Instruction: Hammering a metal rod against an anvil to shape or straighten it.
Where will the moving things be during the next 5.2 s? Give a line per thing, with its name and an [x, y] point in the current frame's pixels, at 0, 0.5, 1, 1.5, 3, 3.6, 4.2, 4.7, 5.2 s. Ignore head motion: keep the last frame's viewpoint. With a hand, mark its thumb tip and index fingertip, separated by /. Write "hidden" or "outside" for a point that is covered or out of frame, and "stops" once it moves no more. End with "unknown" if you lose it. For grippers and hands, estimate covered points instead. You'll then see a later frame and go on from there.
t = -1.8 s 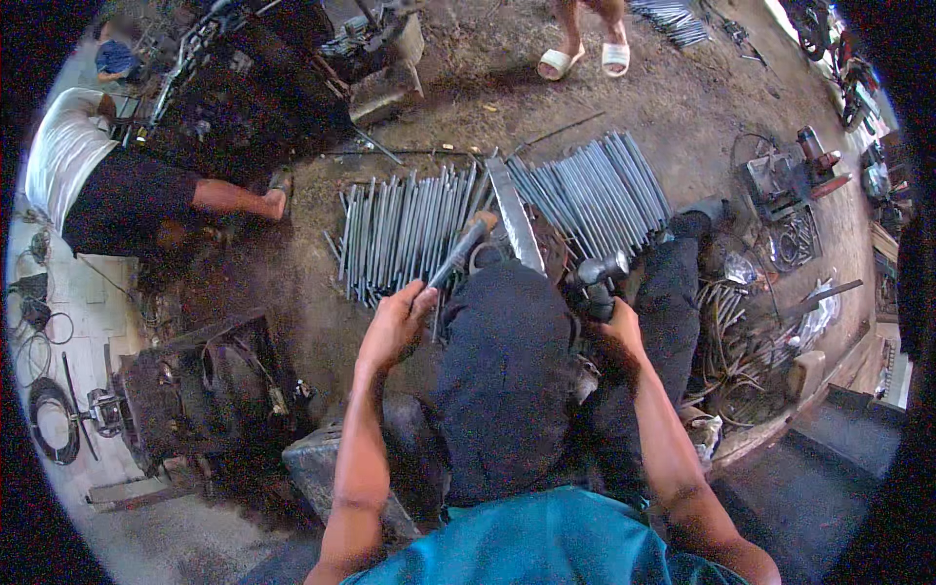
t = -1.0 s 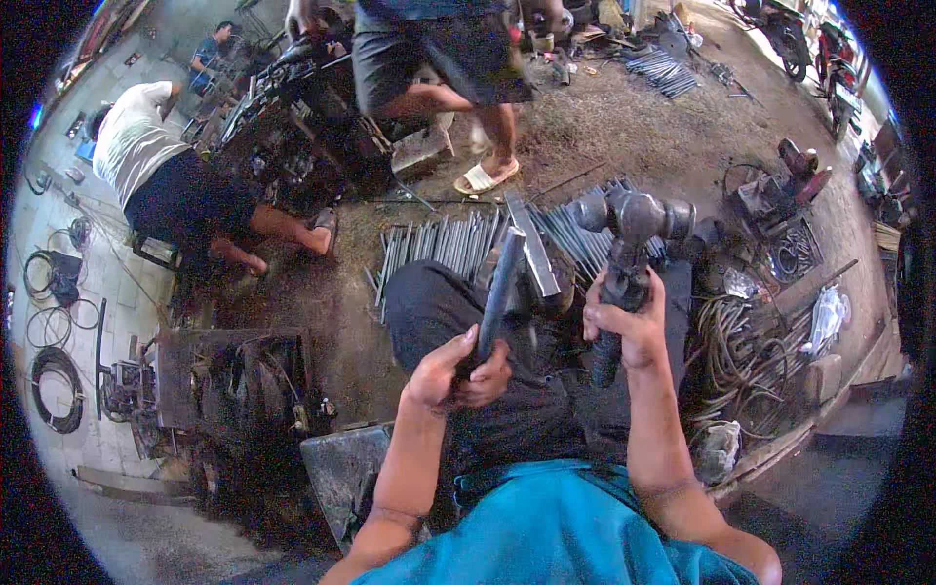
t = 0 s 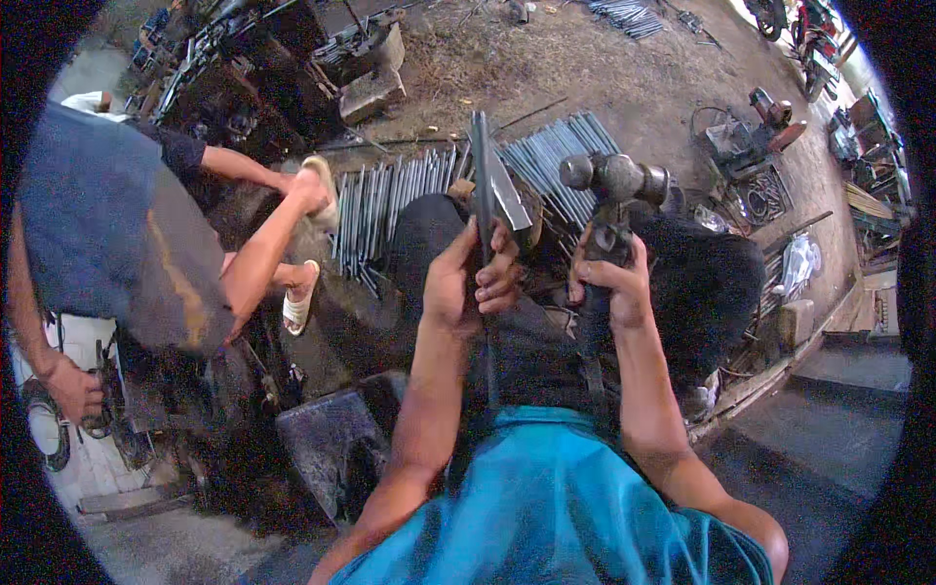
ball-peen hammer with black grip: [605, 234] [578, 236] [585, 198] [594, 202] [557, 213] [538, 205] [547, 209] [534, 212] [530, 211]
gray steel rod: [486, 249] [451, 233] [443, 203] [478, 213] [519, 241] [512, 216] [510, 209] stops
left hand: [470, 216]/[493, 244] [400, 185]/[419, 188] [363, 188]/[385, 178] [420, 182]/[426, 188] [496, 214]/[498, 215] [501, 191]/[518, 201] stops
right hand: [582, 269]/[586, 245] [561, 259]/[562, 241] [566, 221]/[568, 207] [575, 224]/[576, 215] [540, 233]/[545, 216] [518, 219]/[523, 205] [538, 236]/[546, 214] [530, 236]/[543, 216] [524, 235]/[537, 210]

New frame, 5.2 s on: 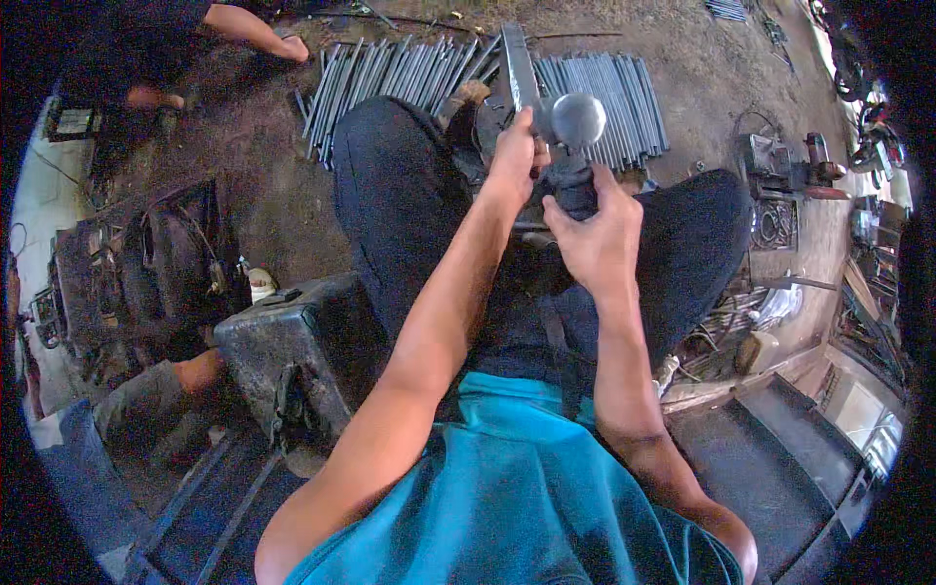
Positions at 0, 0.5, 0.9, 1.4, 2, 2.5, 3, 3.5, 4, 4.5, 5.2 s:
ball-peen hammer with black grip: [572, 168] [566, 178] [579, 180] [565, 183] [569, 182] [560, 179] [572, 174] [586, 180] [628, 158] [627, 150] [596, 146]
gray steel rod: [535, 136] [542, 134] [543, 133] [539, 137] [535, 137] [532, 136] [526, 139] [533, 147] [533, 88] [570, 110] [550, 147]
left hand: [527, 108]/[541, 128] [528, 105]/[534, 131] [529, 107]/[534, 133] [530, 110]/[533, 135] [524, 114]/[529, 135] [520, 114]/[527, 135] [521, 120]/[519, 137] [529, 124]/[533, 150] [562, 96]/[545, 96] [601, 36]/[581, 99] [560, 48]/[567, 110]
right hand: [554, 196]/[581, 171] [561, 199]/[589, 179] [584, 196]/[618, 167] [574, 205]/[594, 181] [573, 203]/[590, 173] [569, 193]/[580, 173] [566, 205]/[583, 178] [576, 209]/[595, 191] [579, 177]/[583, 172] [566, 160]/[564, 164] [568, 134]/[560, 139]

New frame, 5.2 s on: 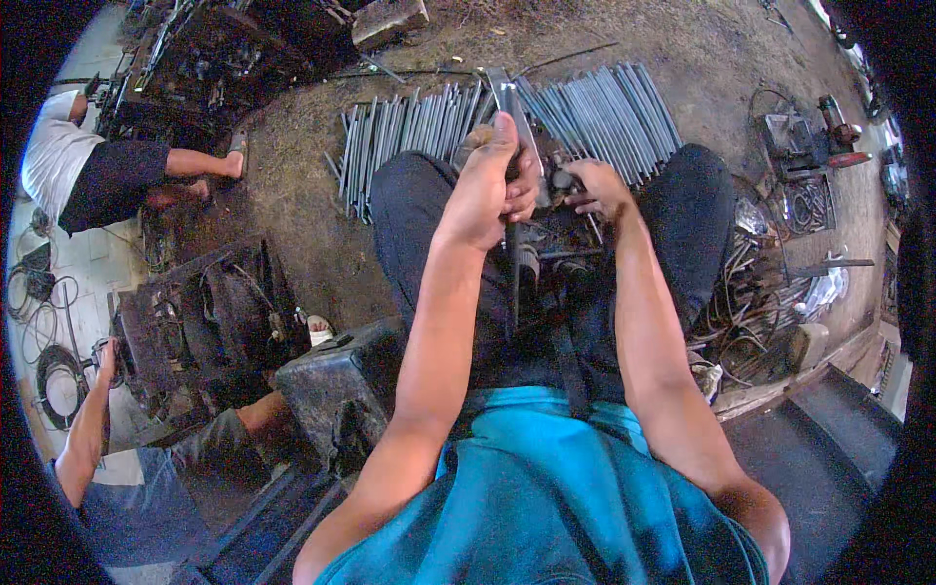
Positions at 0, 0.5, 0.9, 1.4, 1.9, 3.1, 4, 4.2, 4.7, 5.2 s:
ball-peen hammer with black grip: [567, 187] [567, 175] [572, 165] stops
gray steel rod: [512, 205] [487, 214] [492, 217] [587, 235] [596, 260] [603, 259] [600, 258] [601, 258] [497, 227] [505, 180]
left hand: [500, 112]/[524, 165] [464, 128]/[503, 169] [467, 129]/[495, 176] [581, 196]/[593, 257] [623, 245]/[611, 250] [618, 244]/[609, 261] [615, 241]/[603, 260] [618, 242]/[602, 269] [392, 129]/[448, 142] [338, 164]/[365, 168]
right hand: [565, 167]/[561, 172] [583, 148]/[590, 146] [595, 142]/[629, 134] [730, 57]/outside [763, 112]/[677, 8] unknown

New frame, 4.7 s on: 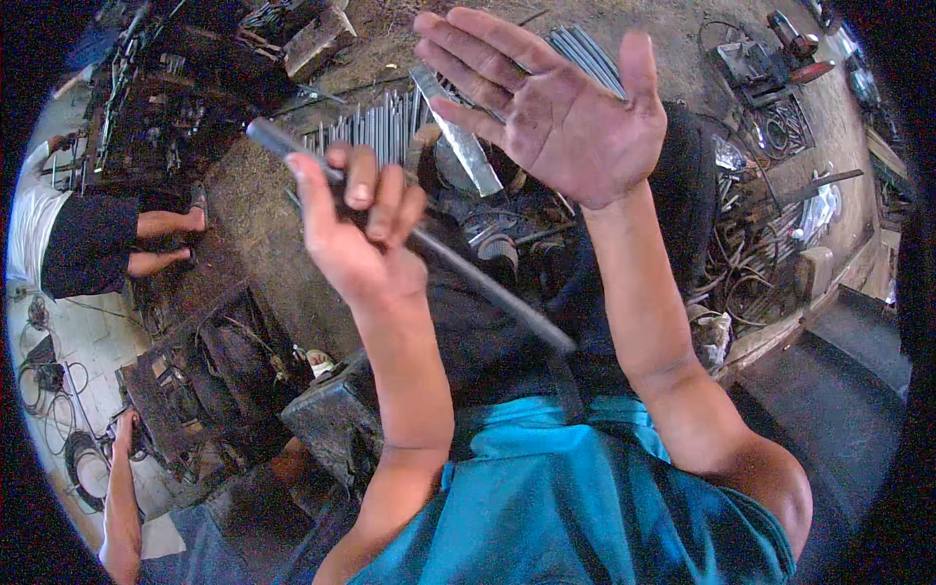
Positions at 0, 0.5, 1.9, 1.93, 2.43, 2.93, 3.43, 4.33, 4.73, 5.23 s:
gray steel rod: [409, 231] [433, 177] [411, 197] [412, 197] [401, 199] [404, 191] [367, 164] [398, 127] [484, 90] [573, 84]
left hand: [281, 164]/[335, 159] [268, 205]/[289, 203] [231, 251]/[235, 212] [228, 251]/[231, 214] [208, 264]/[219, 225] [215, 237]/[231, 213] [302, 110]/[313, 96] [387, 102]/[386, 92] [470, 73]/[478, 67] [553, 69]/[561, 66]

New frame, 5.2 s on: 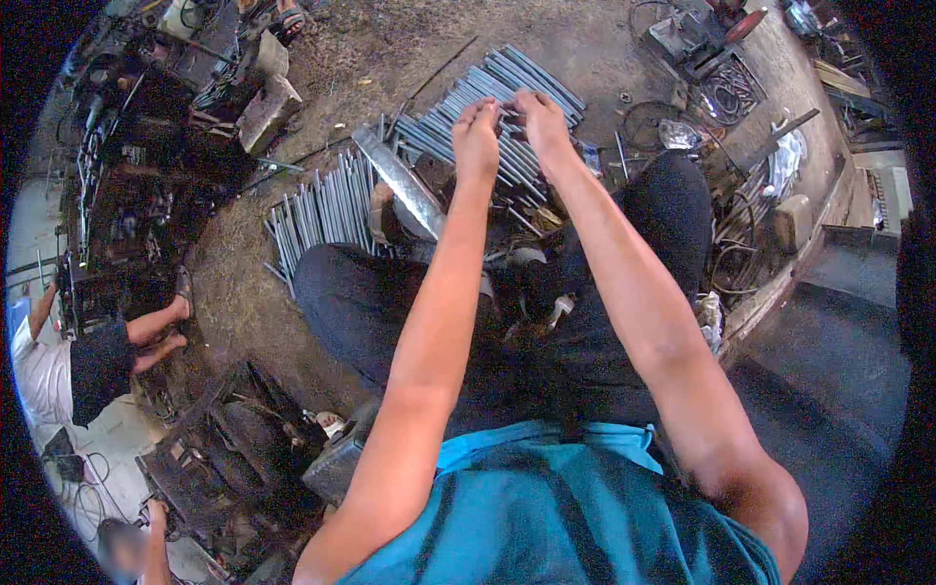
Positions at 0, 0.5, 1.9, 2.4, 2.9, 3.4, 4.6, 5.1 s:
gray steel rod: [507, 114] [557, 138] hidden hidden hidden hidden hidden hidden
gray steel rod: hidden hidden [572, 138] [563, 109] [546, 125] [493, 164] [437, 258] [453, 265]
left hand: [484, 105]/[492, 98] [548, 117]/[550, 117] [541, 118]/[541, 117] [547, 105]/[539, 102] [489, 113]/[482, 101] [523, 176]/[516, 173] [421, 232]/[445, 244] [435, 229]/[451, 249]
right hand: [518, 88]/[509, 101] [559, 121]/[567, 124] [577, 110]/[582, 108] [543, 82]/[549, 87] [545, 79]/[549, 78] [481, 140]/[490, 130] [453, 140]/[474, 140] [464, 177]/[470, 175]

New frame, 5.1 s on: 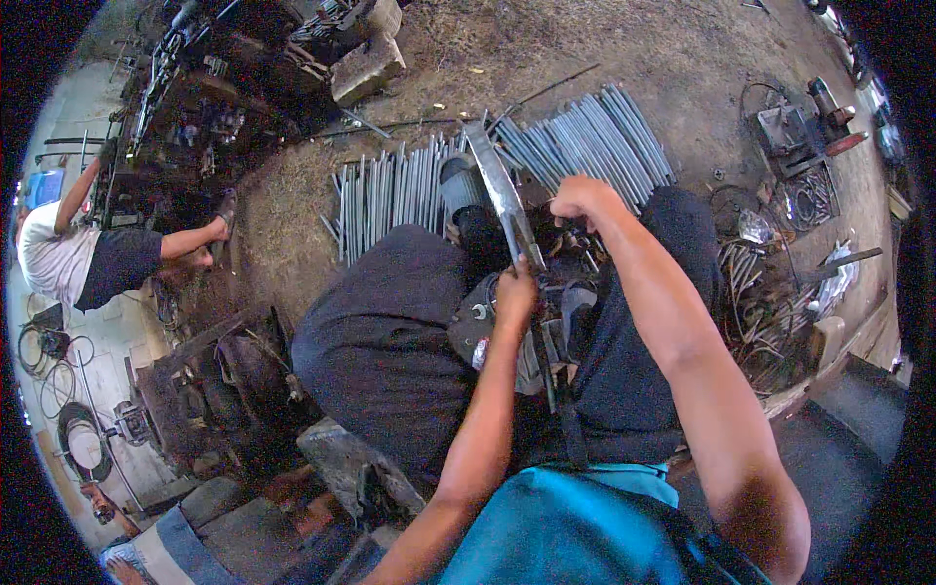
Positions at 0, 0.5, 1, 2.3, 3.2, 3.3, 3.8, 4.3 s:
ball-peen hammer with black grip: [565, 216] [559, 204] [540, 179] [519, 135] [531, 185] [534, 203] [528, 200] [544, 196]
left hand: [522, 253]/[527, 275] [531, 254]/[530, 273] [530, 254]/[530, 273] [523, 250]/[522, 264] [536, 261]/[528, 269] [540, 264]/[530, 270] [547, 267]/[531, 270] [550, 271]/[537, 271]
right hand: [565, 212]/[569, 210] [569, 207]/[574, 205] [554, 202]/[553, 175] [528, 173]/[549, 161] [540, 234]/[540, 215] [547, 240]/[550, 227] [553, 236]/[552, 205] [549, 238]/[546, 199]

